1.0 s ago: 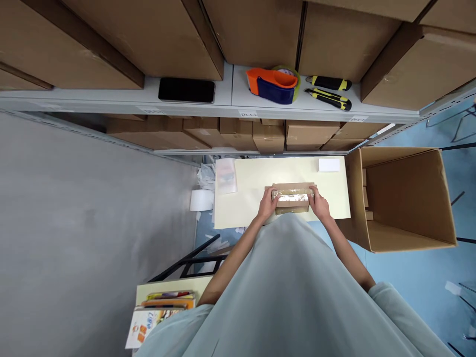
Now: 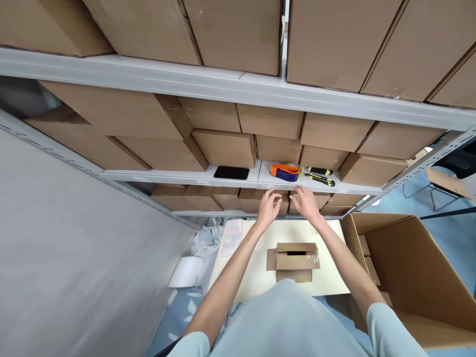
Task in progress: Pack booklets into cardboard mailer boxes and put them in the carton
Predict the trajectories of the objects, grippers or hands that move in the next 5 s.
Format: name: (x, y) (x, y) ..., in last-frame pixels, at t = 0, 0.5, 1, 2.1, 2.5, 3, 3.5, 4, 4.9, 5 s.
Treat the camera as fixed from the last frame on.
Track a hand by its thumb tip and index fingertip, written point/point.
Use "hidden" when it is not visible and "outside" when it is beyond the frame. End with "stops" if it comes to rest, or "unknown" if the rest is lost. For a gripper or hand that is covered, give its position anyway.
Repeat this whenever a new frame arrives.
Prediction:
orange and blue tape dispenser: (286, 172) (284, 173) (285, 208) (298, 271) (296, 272) (298, 266) (300, 249) (299, 250) (300, 256) (301, 256)
left hand: (280, 200)/(281, 198) (281, 194)/(281, 195) (275, 216)/(276, 216) (286, 261)/(286, 258) (285, 262)/(284, 266) (282, 256)/(281, 261) (269, 253)/(271, 255) (272, 257)/(273, 258) (293, 268)/(287, 248) (297, 273)/(286, 249)
right hand: (291, 197)/(291, 190) (284, 180)/(287, 173) (288, 216)/(290, 209) (303, 286)/(307, 277) (298, 283)/(305, 277) (297, 272)/(310, 271) (298, 254)/(310, 253) (295, 256)/(307, 254) (294, 264)/(304, 259) (294, 264)/(305, 259)

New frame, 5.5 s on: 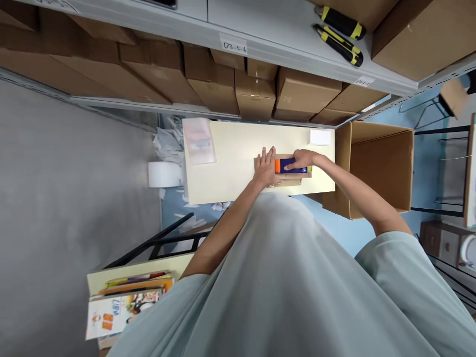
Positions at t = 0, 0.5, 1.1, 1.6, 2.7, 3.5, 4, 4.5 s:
small cardboard mailer box: (286, 172) (287, 169) (286, 167) (286, 167) (289, 165) (297, 162) stops
orange and blue tape dispenser: (292, 166) (306, 164) (341, 161) (326, 160) (267, 2) (270, 4) stops
left hand: (286, 182)/(275, 147) (282, 180)/(272, 149) (283, 180)/(271, 150) (283, 179)/(271, 150) (274, 71)/(272, 8) (277, 171)/(260, 157) (280, 165)/(271, 163) (278, 161)/(275, 164)
right hand: (281, 174)/(292, 169) (298, 171)/(304, 166) (335, 166)/(341, 168) (321, 166)/(321, 164) (278, 20)/(276, 10) (320, 156)/(318, 149) (311, 158)/(306, 157) (306, 161)/(308, 156)

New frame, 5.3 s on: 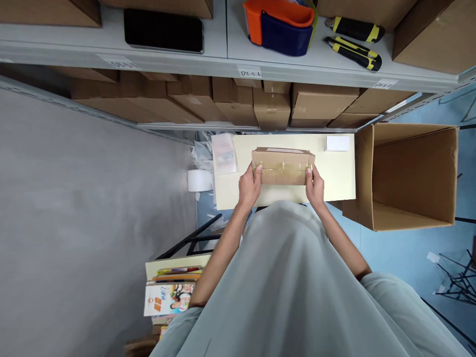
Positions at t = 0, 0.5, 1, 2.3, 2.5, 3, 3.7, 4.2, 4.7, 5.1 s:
small cardboard mailer box: (283, 167) (282, 161) (283, 166) (288, 172) (288, 174) (289, 174) (289, 176) (290, 177) (296, 176) (296, 176)
left hand: (260, 165)/(261, 164) (260, 174)/(264, 167) (255, 162)/(261, 167) (255, 178)/(248, 168) (260, 178)/(264, 173) (265, 176)/(267, 184) (271, 195)/(269, 186) (264, 190)/(262, 186) (223, 165)/(217, 158) (221, 161)/(220, 159)
right hand: (309, 168)/(305, 161) (304, 174)/(300, 173) (304, 167)/(305, 168) (320, 173)/(322, 165) (315, 173)/(311, 173) (309, 169)/(310, 160) (307, 155)/(308, 156) (308, 152)/(308, 149) (230, 161)/(232, 160) (228, 160)/(230, 161)

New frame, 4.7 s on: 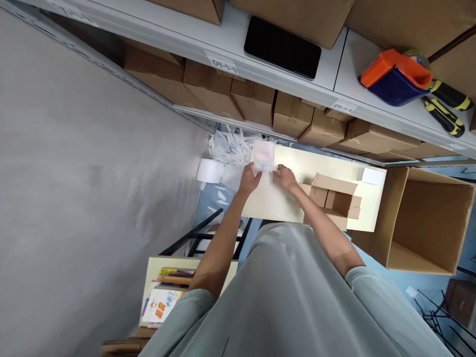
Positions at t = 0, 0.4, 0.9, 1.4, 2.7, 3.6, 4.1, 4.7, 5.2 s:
pink booklet in translucent wrapping: (263, 158) (266, 163) (299, 190) (355, 204) (335, 207) (359, 210) (359, 210) (359, 210) hidden
left hand: (261, 172)/(255, 164) (262, 169)/(259, 165) (288, 195)/(285, 190) (336, 201)/(328, 180) (314, 197)/(316, 200) (320, 221)/(316, 199) (309, 224)/(317, 199) (312, 196)/(309, 173) (316, 199)/(317, 196)
right hand: (273, 172)/(273, 170) (270, 170)/(271, 171) (308, 198)/(308, 189) (356, 206)/(351, 204) (336, 203)/(329, 199) (351, 214)/(343, 206) (342, 226)/(338, 211) (343, 199)/(356, 180) (354, 206)/(346, 203)

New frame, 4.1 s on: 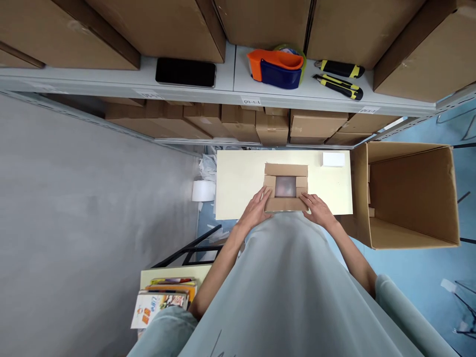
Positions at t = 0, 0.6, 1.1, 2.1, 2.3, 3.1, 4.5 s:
small cardboard mailer box: (286, 188) (285, 181) (286, 187) (287, 179) stops
orange and blue tape dispenser: (276, 67) (276, 67) (276, 67) (276, 67) (276, 67) (276, 67) (287, 146)
left hand: (271, 215)/(272, 190) (269, 188)/(260, 166) (269, 189)/(271, 186) (271, 179)/(268, 177) (272, 178)/(269, 176) (265, 139)/(267, 138) (265, 153)/(262, 141)
right hand: (304, 211)/(298, 197) (299, 185)/(309, 164) (306, 188)/(304, 188) unknown

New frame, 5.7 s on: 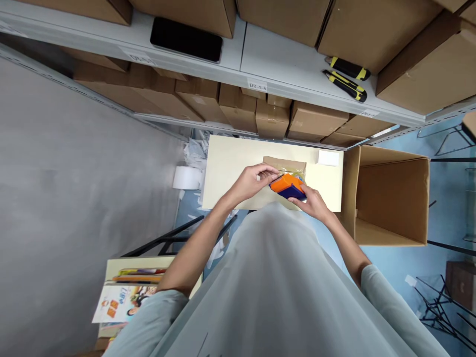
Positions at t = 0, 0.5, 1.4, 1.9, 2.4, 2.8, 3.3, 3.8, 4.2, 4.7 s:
orange and blue tape dispenser: (289, 187) (287, 192) (289, 173) (283, 168) (282, 169) (284, 171) (285, 172) (321, 174) (331, 177) (317, 179)
left hand: (279, 175)/(278, 174) (272, 176)/(271, 180) (260, 166)/(259, 168) (257, 168)/(257, 169) (262, 168)/(262, 169) (271, 180)/(267, 160) (281, 183)/(269, 161) (282, 184)/(268, 160) stops
right hand: (287, 198)/(294, 196) (287, 202)/(291, 197) (286, 178)/(296, 180) (278, 174)/(291, 173) (277, 175)/(290, 174) (276, 177)/(289, 176) (276, 180)/(288, 178) (317, 180)/(323, 181) (329, 182)/(332, 182) (314, 184)/(317, 181)

